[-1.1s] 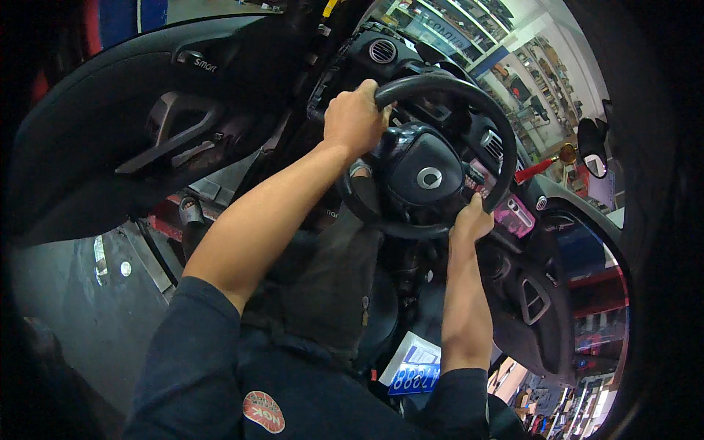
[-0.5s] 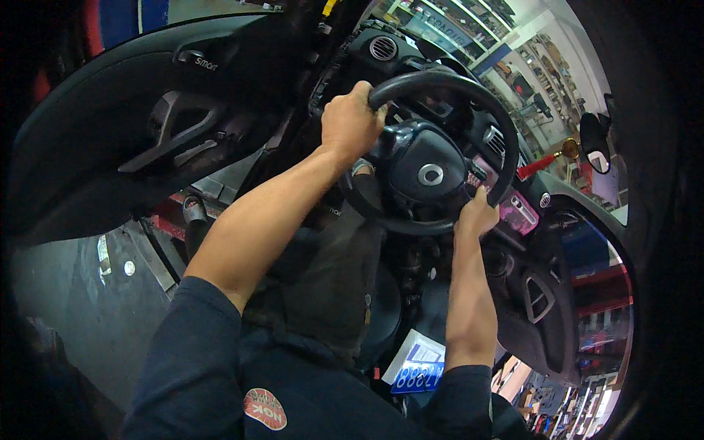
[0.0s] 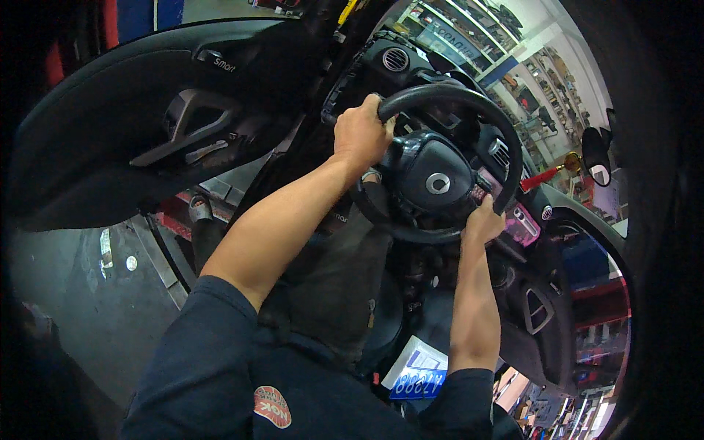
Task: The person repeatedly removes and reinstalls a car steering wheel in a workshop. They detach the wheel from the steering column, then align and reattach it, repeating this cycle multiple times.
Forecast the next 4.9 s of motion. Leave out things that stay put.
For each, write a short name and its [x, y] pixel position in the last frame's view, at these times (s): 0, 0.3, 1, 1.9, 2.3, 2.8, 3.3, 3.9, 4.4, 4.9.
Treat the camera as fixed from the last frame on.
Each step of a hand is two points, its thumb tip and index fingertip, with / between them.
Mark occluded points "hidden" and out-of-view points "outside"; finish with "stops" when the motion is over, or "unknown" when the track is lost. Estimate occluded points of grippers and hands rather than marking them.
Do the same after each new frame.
black steering wheel: [435, 168] [433, 167] [435, 165] [434, 166] [434, 165] [431, 160] [430, 161] [434, 172] [438, 185] [441, 185]
left hand: [394, 115]/[380, 113] [396, 119]/[376, 103] [397, 159]/[438, 139] [392, 159]/[437, 140] [395, 159]/[435, 141] [378, 201]/[386, 152] [381, 200]/[377, 206] [384, 216]/[382, 214] [381, 233]/[377, 225] [374, 246]/[378, 240]
right hand: [491, 196]/[490, 201] [489, 192]/[489, 197] [447, 211]/[479, 178] [448, 205]/[478, 174] [449, 208]/[478, 175] [477, 199]/[520, 174] [491, 105]/[505, 119] [514, 120]/[523, 139] [548, 138]/[537, 155] [526, 122]/[530, 148]

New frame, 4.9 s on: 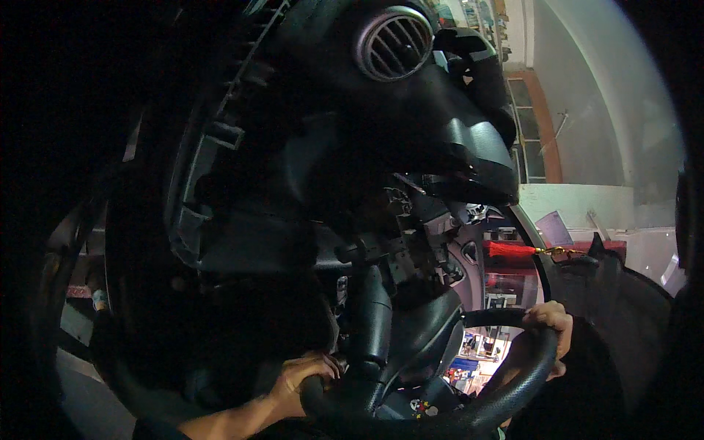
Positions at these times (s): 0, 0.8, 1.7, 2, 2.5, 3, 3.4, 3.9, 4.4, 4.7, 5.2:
black steering wheel: [431, 372] [428, 373] [430, 372] [431, 372] [430, 371] [431, 371] [429, 368] [427, 367] [425, 357] [423, 356] [430, 365]
left hand: [338, 400]/[335, 379] [374, 331]/[370, 307] [396, 291]/[406, 294] [399, 290]/[408, 291] [402, 293]/[410, 295] [399, 293]/[407, 294] [404, 289]/[404, 283] [403, 287]/[405, 282] [387, 273]/[400, 278] [370, 277]/[386, 274] [389, 281]/[391, 267]
right hand: [559, 377]/[541, 320] [430, 382]/[458, 324] [434, 384]/[459, 320] [431, 394]/[460, 320] [430, 389]/[459, 321] [434, 382]/[458, 320] [433, 378]/[458, 317] [412, 379]/[454, 328] [424, 375]/[453, 323] [433, 376]/[460, 322] [433, 375]/[476, 329]

